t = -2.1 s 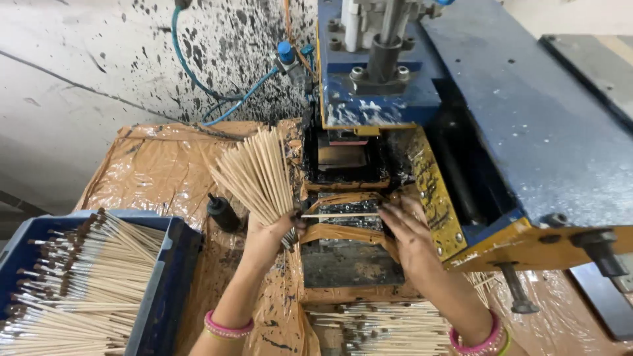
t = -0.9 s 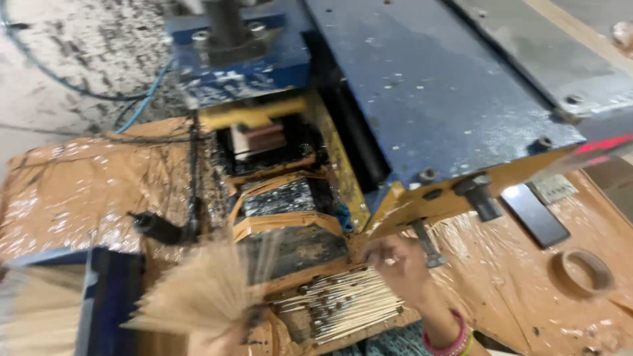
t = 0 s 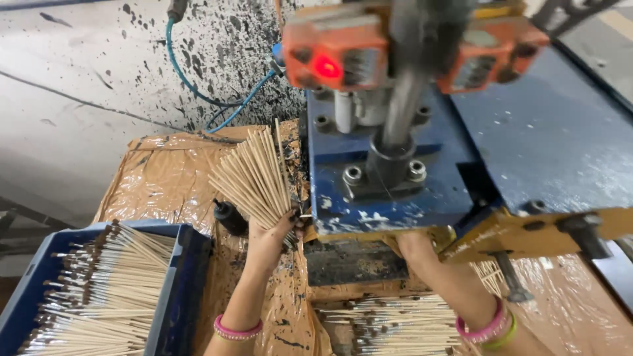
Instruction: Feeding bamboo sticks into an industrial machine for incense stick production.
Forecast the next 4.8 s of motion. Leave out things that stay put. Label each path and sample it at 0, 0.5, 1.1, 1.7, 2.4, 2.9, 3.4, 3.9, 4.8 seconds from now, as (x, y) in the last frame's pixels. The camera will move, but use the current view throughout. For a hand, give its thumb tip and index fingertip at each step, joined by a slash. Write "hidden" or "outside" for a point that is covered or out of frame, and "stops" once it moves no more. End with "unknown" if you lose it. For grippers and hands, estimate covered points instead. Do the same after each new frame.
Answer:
bundle of wooden sticks: (257, 180) (199, 272) (242, 180) (242, 181) (275, 244) (241, 182) (225, 224) (268, 254) (249, 190)
thin wooden stick: (281, 163) (246, 233) (327, 214) (300, 214) hidden hidden hidden hidden hidden
thin wooden stick: hidden hidden (276, 165) (307, 209) (347, 268) (302, 214) hidden hidden hidden
thin wooden stick: hidden hidden hidden hidden hidden (275, 172) (268, 205) (339, 270) hidden
left hand: (291, 213)/(294, 208) (248, 284)/(234, 266) (277, 217)/(278, 206) (277, 220)/(275, 205) (295, 279)/(300, 252) (279, 215)/(282, 209) (266, 252)/(265, 237) (286, 283)/(288, 263) (282, 229)/(281, 215)
right hand: (405, 237)/(398, 232) (473, 257)/(474, 249) (380, 230)/(367, 214) (407, 226)/(403, 213) (399, 263)/(393, 251) (392, 224)/(380, 215) (479, 257)/(480, 257) (384, 268)/(377, 258) (436, 234)/(431, 220)

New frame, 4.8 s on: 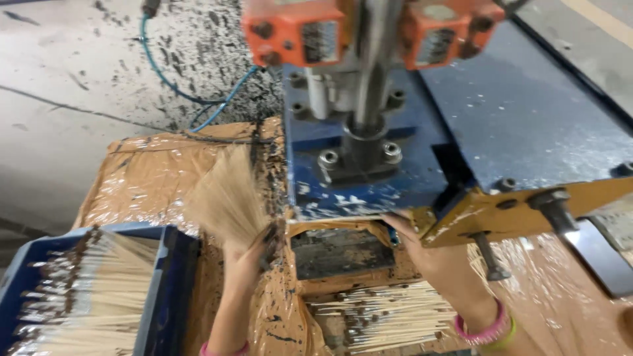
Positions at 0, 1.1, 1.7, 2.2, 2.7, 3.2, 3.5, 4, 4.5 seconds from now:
bundle of wooden sticks: (228, 200) (235, 184) (212, 276) (318, 287) (218, 184) (258, 267) (209, 317) (202, 190) (226, 186)
thin wooden stick: hidden hidden hidden (357, 266) (284, 210) (367, 232) hidden hidden hidden
thin wooden stick: hidden hidden hidden hidden hidden hidden hidden (300, 213) (286, 211)
thin wooden stick: hidden hidden hidden hidden hidden hidden hidden (228, 165) (248, 166)
left hand: (264, 236)/(263, 222) (273, 219)/(275, 210) (242, 289)/(240, 281) (306, 312)/(308, 297) (260, 214)/(263, 207) (267, 285)/(264, 273) (249, 331)/(249, 320) (250, 222)/(253, 217) (267, 216)/(269, 209)
right hand: (418, 227)/(411, 214) (385, 227)/(372, 213) (443, 237)/(448, 228) (369, 275)/(362, 258) (370, 212)/(357, 211) (426, 241)/(424, 235) (425, 270)/(423, 262) (358, 213)/(343, 206) (390, 230)/(385, 220)

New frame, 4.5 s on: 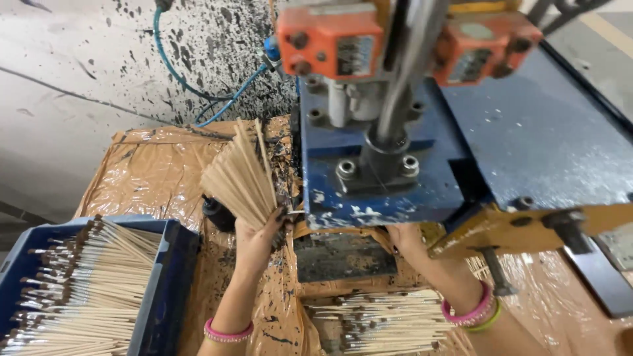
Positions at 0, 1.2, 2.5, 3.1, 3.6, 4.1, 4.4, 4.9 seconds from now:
bundle of wooden sticks: (242, 181) (251, 178) (240, 183) (234, 188) (244, 284) (231, 181) (238, 182) (203, 246)
thin wooden stick: (266, 163) (311, 214) hidden hidden hidden hidden hidden hidden
thin wooden stick: hidden hidden (326, 215) (295, 212) hidden hidden hidden hidden
thin wooden stick: hidden hidden (269, 164) (263, 168) (322, 267) (315, 214) (299, 215) hidden
thin wooden stick: hidden hidden hidden hidden hidden (260, 161) (260, 161) (254, 208)
left hand: (281, 215)/(284, 208) (283, 216)/(285, 207) (274, 224)/(277, 212) (273, 219)/(275, 209) (277, 311)/(277, 297) (264, 217)/(265, 209) (275, 213)/(278, 209) (251, 260)/(249, 250)
right hand: (401, 239)/(396, 229) (393, 229)/(381, 219) (382, 230)/(365, 212) (401, 233)/(397, 223) (431, 280)/(432, 270) (372, 225)/(357, 207) (390, 230)/(388, 224) (472, 265)/(472, 257)

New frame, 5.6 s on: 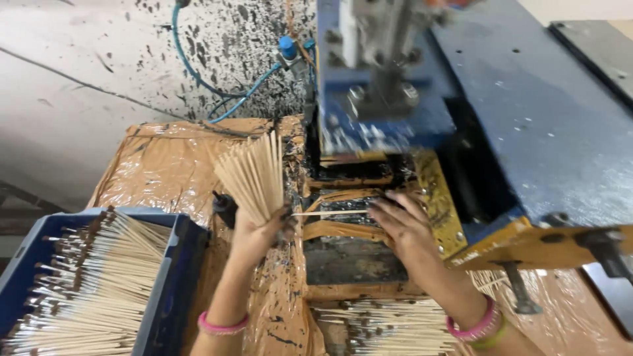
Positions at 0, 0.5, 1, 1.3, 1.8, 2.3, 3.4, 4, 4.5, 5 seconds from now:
bundle of wooden sticks: (253, 179) (263, 180) (216, 253) (302, 251) (269, 179) (238, 252) (256, 179) (209, 251) (249, 218) (270, 173)
thin wooden stick: (331, 213) (308, 212) hidden hidden hidden hidden hidden hidden hidden hidden
thin wooden stick: hidden hidden (266, 236) (358, 273) (321, 215) (385, 219) hidden hidden hidden hidden
thin wooden stick: hidden hidden hidden hidden hidden hidden hidden (251, 229) (329, 254) (314, 212)
left hand: (282, 212)/(285, 203) (298, 213)/(300, 204) (259, 272)/(257, 253) (313, 281)/(318, 258) (298, 211)/(301, 204) (257, 277)/(259, 266) (291, 212)/(296, 204) (252, 271)/(252, 260) (277, 252)/(278, 238) (298, 206)/(301, 196)
right hand: (381, 229)/(370, 210) (404, 224)/(408, 212) (465, 271)/(470, 268) (400, 273)/(395, 260) (406, 239)/(402, 231) (448, 253)/(450, 247) (396, 233)/(393, 223) (485, 270)/(493, 272) (386, 254)/(376, 244) (404, 238)/(400, 230)

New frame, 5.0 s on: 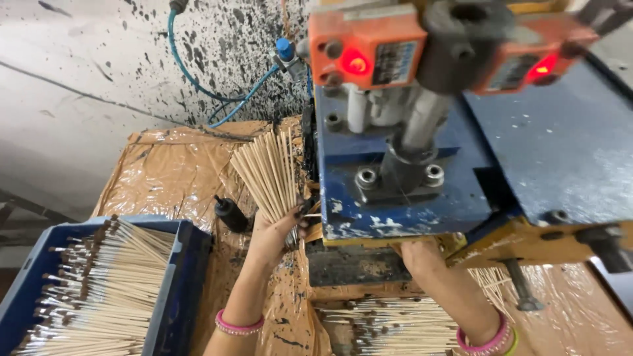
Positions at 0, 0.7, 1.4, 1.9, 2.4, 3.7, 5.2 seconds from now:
bundle of wooden sticks: (267, 178) (252, 280) (264, 180) (224, 221) (313, 273) (221, 288) (231, 262)
thin wooden stick: hidden (329, 267) (315, 218) (393, 218) hidden hidden hidden
left hand: (296, 211)/(299, 200) (278, 303)/(281, 287) (296, 219)/(297, 209) (261, 253)/(259, 236) (305, 298)/(304, 274) (295, 349)/(296, 337) (269, 293)/(272, 279)
right hand: (407, 238)/(402, 230) (439, 274)/(442, 267) (404, 236)/(401, 235) (460, 251)/(459, 239) (410, 285)/(406, 278) (441, 278)/(441, 270) (469, 267)/(469, 255)

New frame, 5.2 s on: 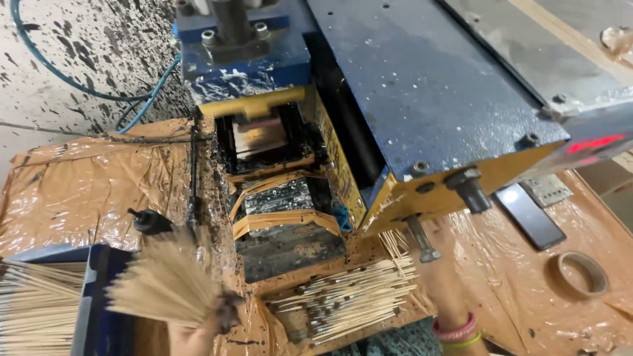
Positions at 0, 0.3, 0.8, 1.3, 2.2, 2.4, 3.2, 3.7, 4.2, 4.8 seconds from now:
bundle of wooden sticks: (168, 282) (219, 265) (186, 181) (151, 262) (195, 178) (194, 181) (269, 301) (171, 191) (175, 198) (269, 280)
thin wooden stick: hidden (291, 271) (254, 208) hidden hidden hidden hidden hidden hidden hidden
thin wooden stick: hidden hidden hidden hidden (276, 206) (254, 210) hidden hidden hidden hidden
thin wooden stick: hidden hidden hidden hidden (228, 165) (225, 165) (310, 281) (263, 209) (239, 213) hidden
thin wooden stick: hidden hidden hidden hidden hidden hidden hidden (209, 171) (201, 181) (310, 272)
left hand: (218, 304)/(220, 289) (236, 297)/(228, 274) (228, 210)/(230, 201) (207, 276)/(204, 266) (230, 207)/(233, 204) (230, 208)/(234, 207) (248, 311)/(243, 301) (214, 219)/(219, 210) (218, 225)/(219, 213) (265, 306)/(267, 289)
right hand: (409, 232)/(407, 221) (336, 256)/(326, 246) (351, 209)/(346, 199) (410, 222)/(411, 217) (334, 206)/(315, 194) (350, 213)/(345, 208) (360, 267)/(351, 247) (322, 212)/(299, 193) (355, 200)/(345, 190) (339, 268)/(330, 243)

